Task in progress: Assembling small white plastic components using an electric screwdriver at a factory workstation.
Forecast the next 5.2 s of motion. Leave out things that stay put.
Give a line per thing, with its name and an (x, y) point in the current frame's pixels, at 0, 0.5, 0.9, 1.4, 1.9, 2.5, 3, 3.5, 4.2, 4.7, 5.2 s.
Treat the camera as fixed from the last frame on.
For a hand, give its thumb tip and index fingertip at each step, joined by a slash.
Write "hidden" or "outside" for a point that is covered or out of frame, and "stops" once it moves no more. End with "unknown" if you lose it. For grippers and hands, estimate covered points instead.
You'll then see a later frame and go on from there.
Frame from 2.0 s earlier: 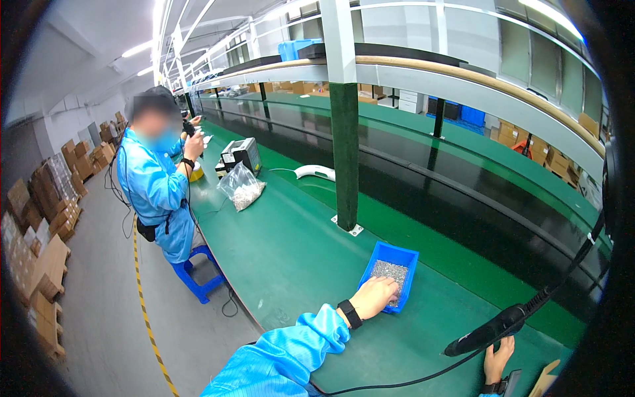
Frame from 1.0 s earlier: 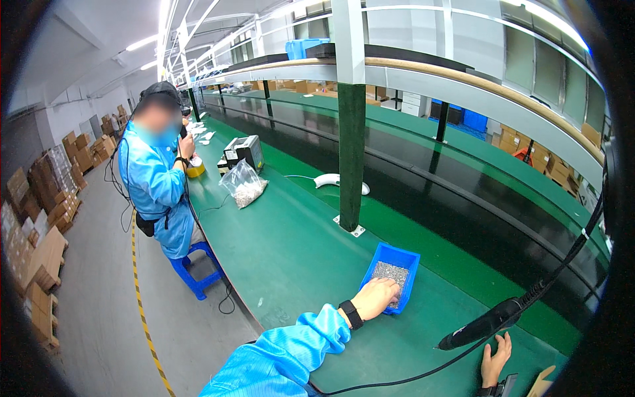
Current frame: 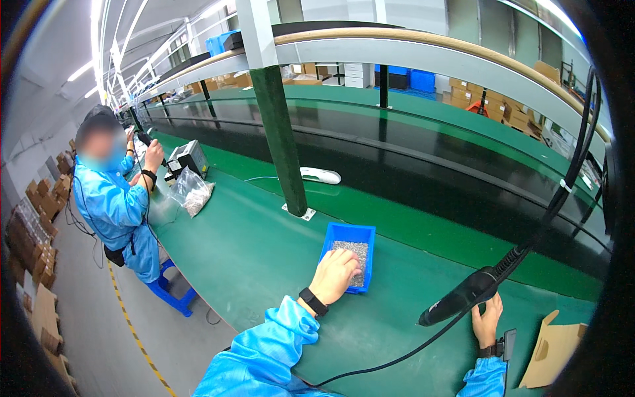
curved white plastic housing with wire: (316, 175) (316, 175) (343, 183) (355, 178) (331, 249) (387, 194) stops
left hand: (357, 273)/(357, 269) (319, 210)/(314, 208) (328, 187)/(326, 176) (336, 186)/(333, 182) (279, 252)/(284, 252) (354, 193)/(353, 188) (324, 249)/(321, 246) (337, 261)/(336, 260) (342, 275)/(341, 272) stops
right hand: (475, 309)/(484, 294) (474, 306)/(483, 293) (468, 309)/(478, 297) (466, 311)/(477, 298) (470, 307)/(480, 295) (468, 308)/(478, 295) (470, 306)/(479, 293) (472, 311)/(481, 298) (475, 313)/(485, 299) (475, 323)/(490, 304) (474, 313)/(483, 299)

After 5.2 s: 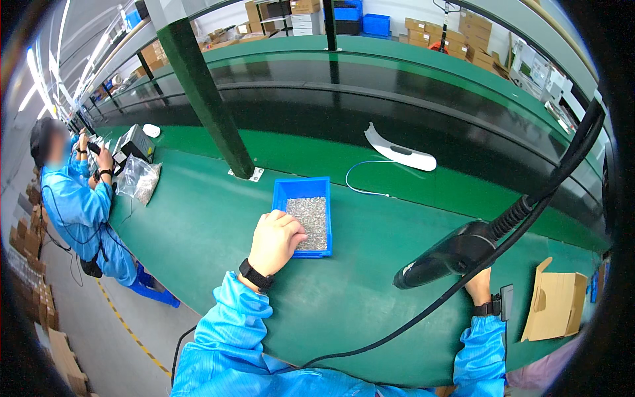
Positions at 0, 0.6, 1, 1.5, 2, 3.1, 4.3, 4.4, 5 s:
left hand: (303, 237)/(300, 234) (218, 200)/(228, 184) (94, 256)/(127, 175) (376, 367)/(327, 316) outside/(349, 389) (252, 222)/(241, 205) (298, 233)/(295, 232) (300, 233)/(296, 232) (306, 230)/(303, 230)
right hand: (462, 262)/(469, 245) (464, 254)/(470, 240) (478, 392)/(502, 359) (318, 361)/(337, 328) (325, 361)/(332, 332) (472, 272)/(479, 255) (466, 266)/(480, 251) stops

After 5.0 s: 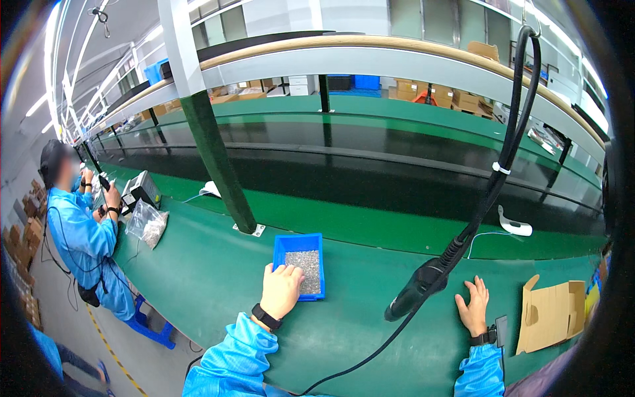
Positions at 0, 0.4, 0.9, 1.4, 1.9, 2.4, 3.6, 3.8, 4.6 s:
left hand: (303, 278)/(300, 277) (305, 279)/(301, 279) (307, 278)/(303, 278) (361, 351)/(372, 330) outside (354, 392)/(350, 389) (298, 279)/(296, 275) stops

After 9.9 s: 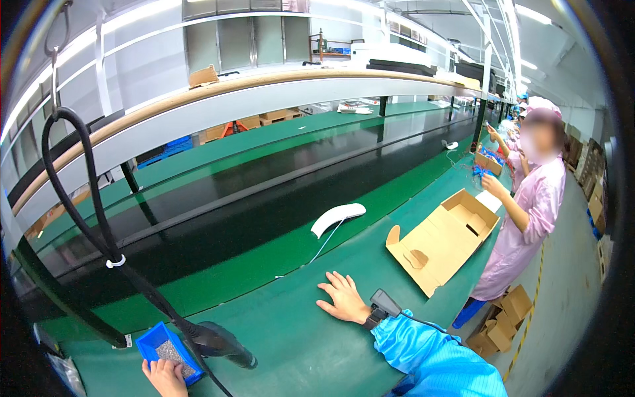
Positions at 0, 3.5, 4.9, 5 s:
left hand: (179, 366)/(175, 363) (175, 371)/(169, 362) (188, 359)/(187, 355) (189, 360)/(188, 355)

